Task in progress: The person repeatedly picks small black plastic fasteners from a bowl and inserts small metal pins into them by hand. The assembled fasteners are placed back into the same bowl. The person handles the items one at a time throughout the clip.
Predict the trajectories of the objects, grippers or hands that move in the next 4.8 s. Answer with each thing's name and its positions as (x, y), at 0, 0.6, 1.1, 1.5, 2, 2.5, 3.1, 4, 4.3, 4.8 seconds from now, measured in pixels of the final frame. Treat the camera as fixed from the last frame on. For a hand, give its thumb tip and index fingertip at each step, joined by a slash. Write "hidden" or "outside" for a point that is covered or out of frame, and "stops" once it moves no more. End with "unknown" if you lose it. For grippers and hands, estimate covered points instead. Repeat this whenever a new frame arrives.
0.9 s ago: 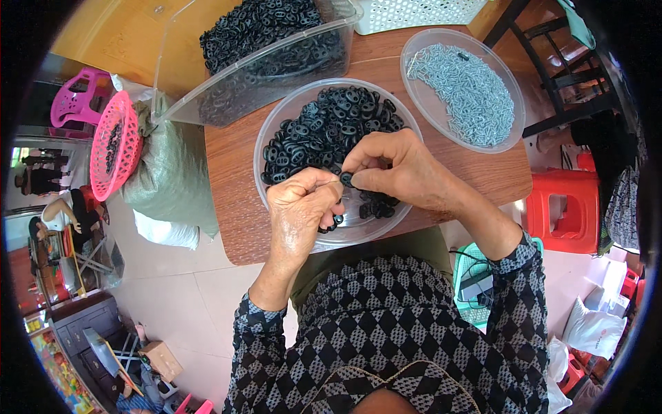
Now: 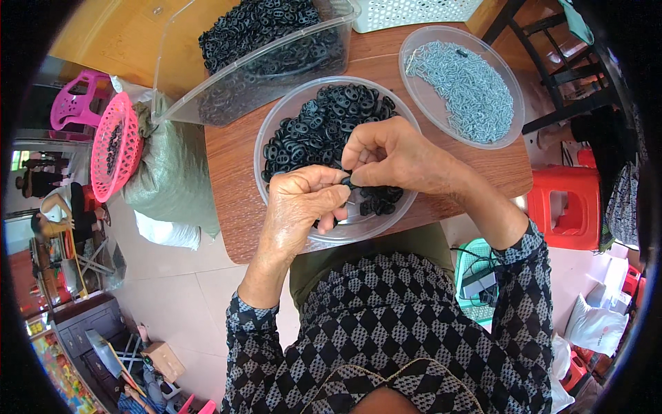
black plastic fastener: (348, 181) (331, 173) (330, 171) (332, 171) hidden hidden hidden hidden hidden hidden
black plastic fastener: hidden hidden hidden hidden hidden hidden (345, 172) (344, 163) (340, 159) (336, 160)
left hand: (344, 187)/(346, 180) (325, 178)/(324, 174) (326, 174)/(327, 172) (328, 175)/(329, 173) (319, 177)/(320, 174) (324, 184)/(324, 180) (339, 183)/(340, 181) (329, 176)/(332, 169) (328, 175)/(328, 166) (324, 169)/(326, 165)
right hand: (356, 181)/(353, 169) (351, 173)/(348, 169) (345, 176)/(346, 176) (346, 178)/(352, 180) (360, 183)/(365, 182) (364, 179)/(368, 176) (354, 174)/(350, 169) (353, 161)/(349, 159) (350, 156)/(348, 155) (344, 157)/(343, 154)

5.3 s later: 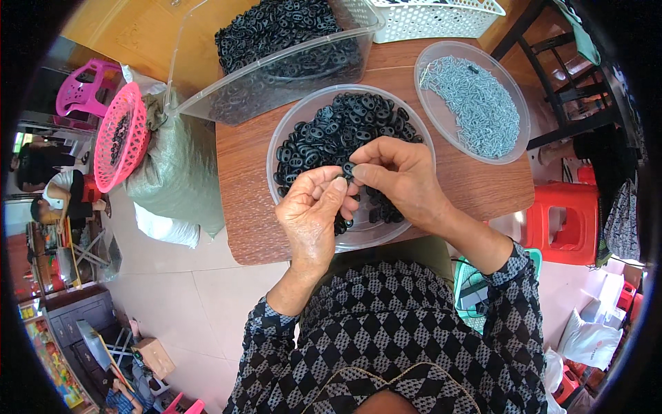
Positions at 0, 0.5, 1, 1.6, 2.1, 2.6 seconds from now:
left hand: (340, 179)/(339, 171) (344, 183)/(338, 167) (340, 183)/(333, 161) (342, 186)/(340, 162) (340, 184)/(337, 161) (339, 179)/(334, 158)
right hand: (360, 171)/(357, 167) (359, 176)/(358, 168) (361, 179)/(360, 171) (362, 180)/(363, 177) (360, 179)/(362, 178) (362, 184)/(355, 163)

